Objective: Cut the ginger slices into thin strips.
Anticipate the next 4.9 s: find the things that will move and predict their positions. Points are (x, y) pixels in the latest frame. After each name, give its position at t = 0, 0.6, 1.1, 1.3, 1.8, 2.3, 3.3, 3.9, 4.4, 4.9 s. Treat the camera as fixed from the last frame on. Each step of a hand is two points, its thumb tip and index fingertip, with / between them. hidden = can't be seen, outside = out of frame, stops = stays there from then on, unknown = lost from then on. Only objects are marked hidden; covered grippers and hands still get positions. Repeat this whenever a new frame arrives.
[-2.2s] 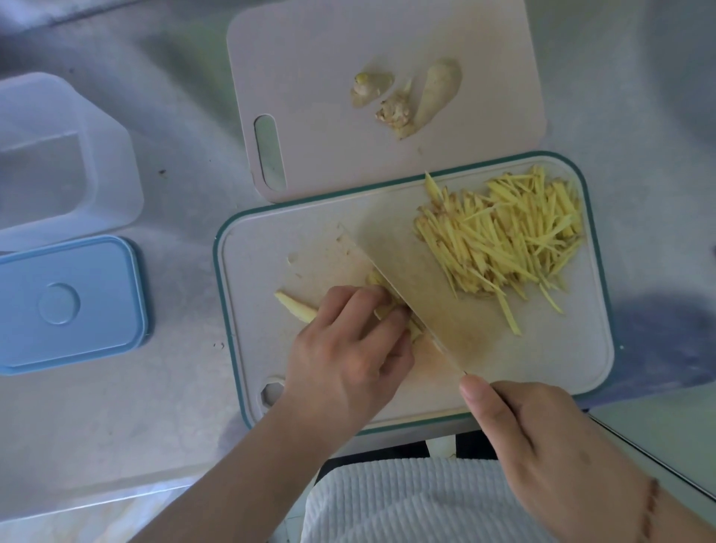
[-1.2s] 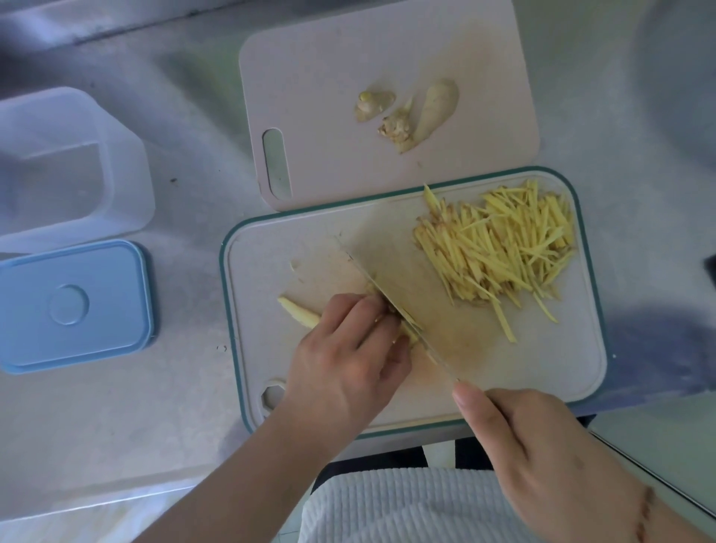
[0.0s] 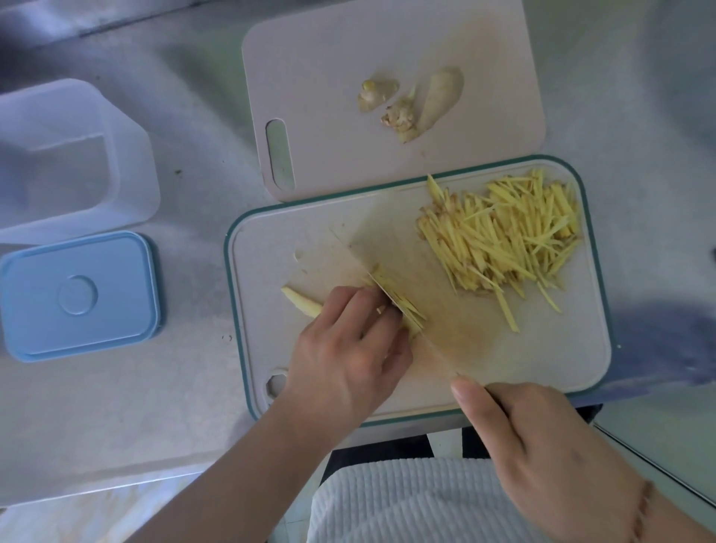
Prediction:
cleaver with black handle: (423, 336) (395, 312) (389, 304) (410, 336) (409, 334) (386, 307) (403, 332) (386, 318) (374, 299) (377, 312)
left hand: (389, 315)/(386, 318) (398, 315)/(388, 323) (375, 319)/(390, 324) (376, 315)/(391, 322) (368, 316)/(387, 323) (362, 322)/(383, 321) (373, 315)/(383, 322) (376, 314)/(381, 324) (387, 314)/(382, 325) (367, 325)/(372, 343)
right hand: (465, 392)/(496, 446) (432, 349)/(470, 419) (423, 353)/(465, 416) (447, 384)/(494, 445) (439, 379)/(485, 442) (413, 354)/(457, 417) (434, 382)/(488, 446) (410, 363)/(459, 424) (404, 351)/(455, 410) (395, 361)/(444, 419)

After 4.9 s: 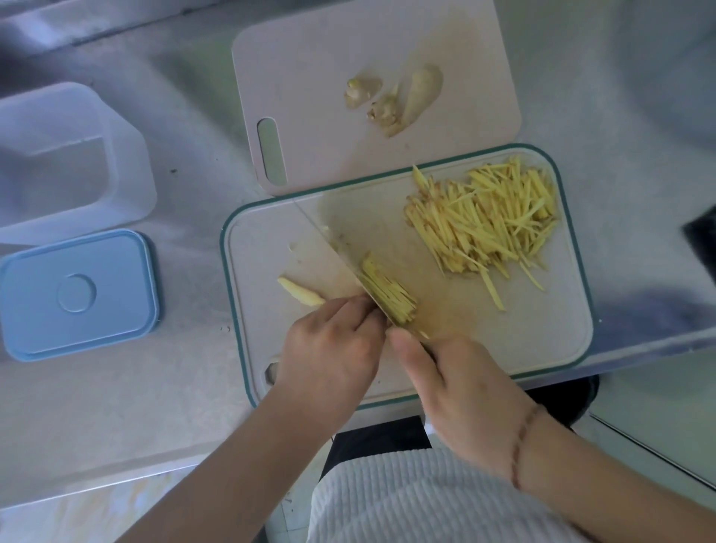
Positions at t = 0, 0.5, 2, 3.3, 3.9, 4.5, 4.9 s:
cleaver with black handle: (369, 291) (397, 352) (418, 330) (380, 300) (398, 328) (404, 315) (408, 329)
single ginger slice: (302, 292) hidden hidden (396, 311) (397, 312) (394, 315) (413, 321)
left hand: (360, 311)/(366, 327) (295, 298)/(307, 290) (393, 318)/(398, 318) (390, 323)/(393, 323) (370, 321)/(378, 335) (379, 327)/(384, 329) (384, 324)/(388, 324)
right hand: (388, 335)/(436, 391) (433, 380)/(496, 429) (451, 363)/(501, 414) (411, 340)/(467, 386) (444, 372)/(500, 418) (442, 348)/(496, 402) (456, 376)/(502, 429)

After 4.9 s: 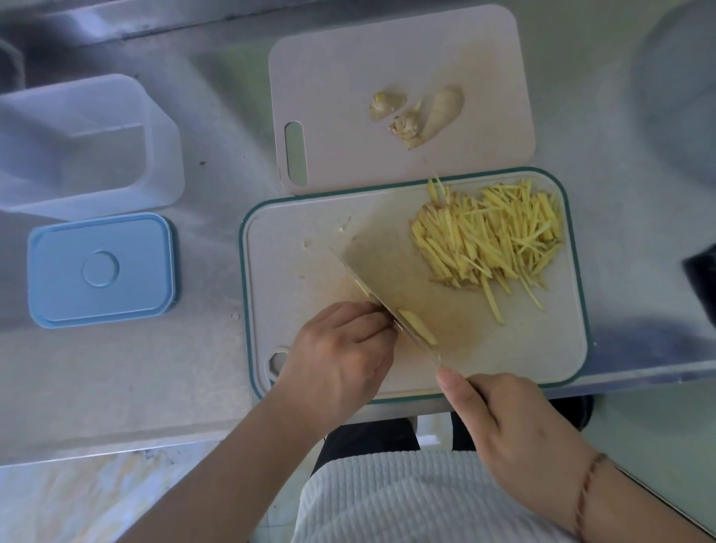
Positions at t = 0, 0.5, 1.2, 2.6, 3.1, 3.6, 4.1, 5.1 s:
cleaver with black handle: (409, 331) (420, 329) (423, 304) (441, 307) (513, 254) (516, 264) (501, 263) (488, 76)
left hand: (387, 326)/(390, 327) (351, 351)/(354, 356) (395, 313)/(359, 330) (412, 288)/(368, 259) (378, 229)/(356, 156) (432, 290)/(418, 219) (438, 309)/(442, 273) (281, 252)/(275, 232)
right hand: (451, 379)/(490, 435) (457, 359)/(504, 418) (480, 401)/(471, 328) (488, 371)/(503, 289) (616, 240)/(645, 348) (619, 250)/(645, 353) (580, 263)/(619, 348) (511, 80)/(535, 105)

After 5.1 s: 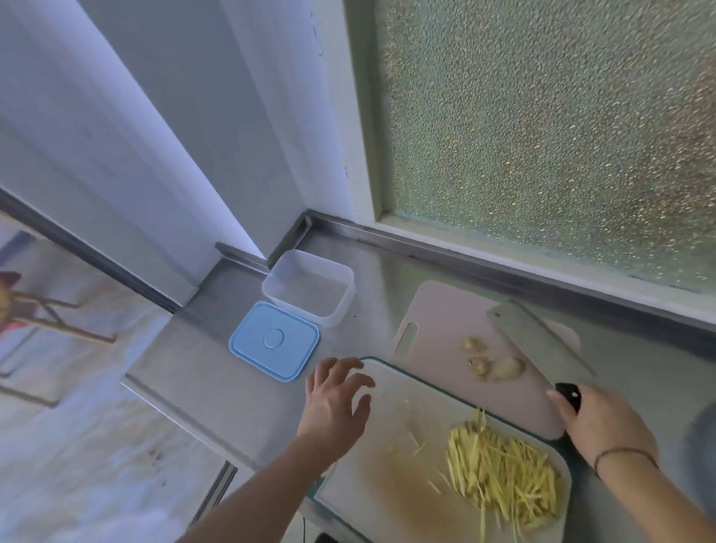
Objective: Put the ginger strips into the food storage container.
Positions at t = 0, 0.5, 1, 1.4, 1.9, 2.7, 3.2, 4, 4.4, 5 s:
cleaver with black handle: (556, 360) (526, 331) (550, 375) stops
clear plastic food container: (310, 287) (310, 287) (313, 290) (424, 388) (527, 542) outside outside outside outside outside
pile of ginger strips: (501, 472) (501, 472) (501, 472) (501, 472) (501, 472) (501, 472) (501, 472) (501, 472) (480, 468) (458, 494)
green-rimmed white cutting board: (434, 465) (434, 465) (434, 465) (434, 465) (428, 464) (417, 483) (417, 491) stops
left hand: (367, 396)/(371, 383) (276, 295)/(265, 274) (278, 292)/(268, 276) (341, 425)/(342, 386) outside outside outside outside outside outside
right hand: (552, 383)/(570, 405) (467, 334)/(475, 350) (336, 301)/(341, 316) (477, 425)/(470, 453) outside outside outside (509, 449)/(523, 439) (499, 469)/(514, 448) (446, 503)/(444, 472)

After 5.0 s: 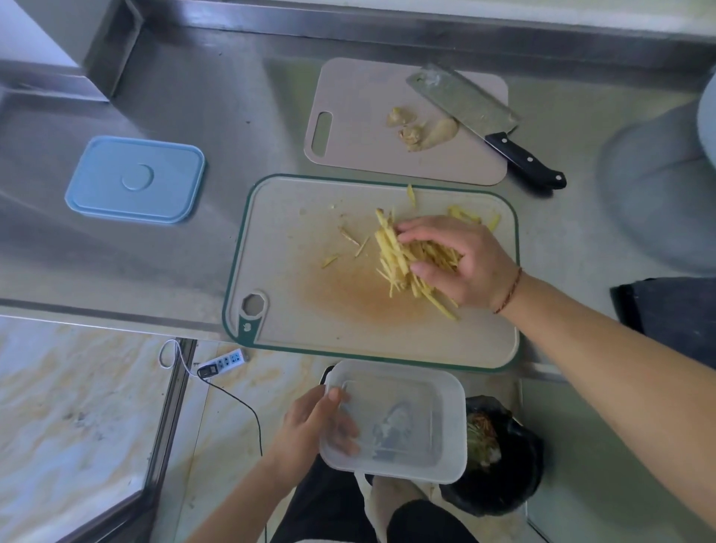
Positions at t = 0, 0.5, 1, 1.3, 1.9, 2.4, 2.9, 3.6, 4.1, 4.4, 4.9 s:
pile of ginger strips: (418, 260) (403, 280) (386, 298) (383, 304) (382, 395) (378, 397) (376, 411) (384, 406) (384, 406) (378, 412) (374, 416)
left hand: (339, 387)/(347, 403) (339, 386)/(345, 402) (339, 385)/(347, 399) (339, 386)/(351, 399) (334, 387)/(359, 393) (327, 389)/(354, 393) (328, 390)/(354, 403) (337, 383)/(349, 406) (332, 393)/(349, 402) (334, 389)/(349, 404) (334, 392)/(345, 408)
right hand: (410, 258)/(400, 236) (480, 199)/(471, 192) (408, 284)/(394, 270) (401, 309)/(386, 290) (409, 320)/(386, 306) (351, 287)/(335, 280) (401, 399)/(383, 391) (410, 318)/(390, 273) (392, 365)/(373, 323) (372, 387)/(346, 357) (390, 432)/(354, 373)

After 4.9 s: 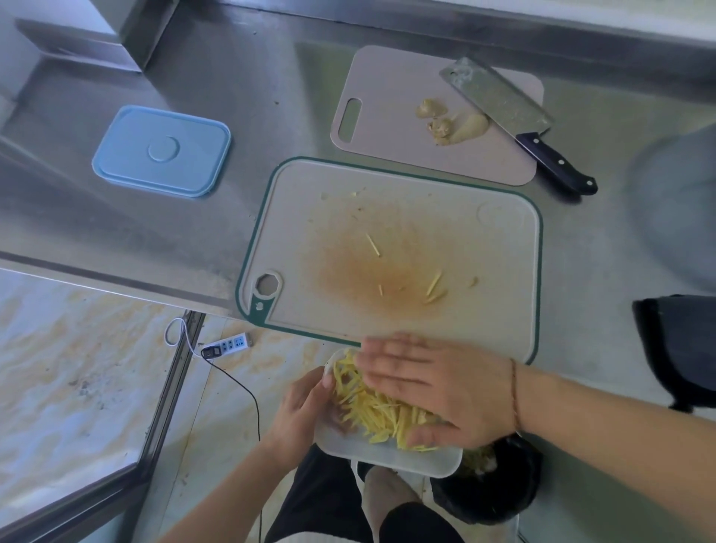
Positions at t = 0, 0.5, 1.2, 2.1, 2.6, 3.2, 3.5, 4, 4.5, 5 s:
clear plastic food container: (387, 416) (392, 415) (391, 414) (380, 414) (378, 415) (352, 412) (349, 404) (357, 406) (340, 404) (334, 404)
pile of ginger strips: (378, 409) (385, 406) (384, 402) (372, 400) (369, 403) (343, 406) (347, 391) (354, 393) (338, 391) (325, 381)
left hand: (342, 378)/(350, 397) (348, 378)/(353, 400) (343, 376)/(354, 397) (319, 372)/(327, 376) (323, 359)/(337, 387) (301, 368)/(323, 382) (292, 368)/(315, 385) (300, 363)/(318, 392) (282, 363)/(303, 376) (275, 360)/(295, 376)
right hand: (395, 424)/(363, 362) (416, 433)/(392, 362) (394, 362)/(370, 313) (398, 406)/(369, 336) (376, 397)/(345, 338) (360, 414)/(322, 369) (374, 316)/(372, 258) (377, 349)/(367, 284) (331, 212)/(337, 158) (379, 466)/(342, 419)

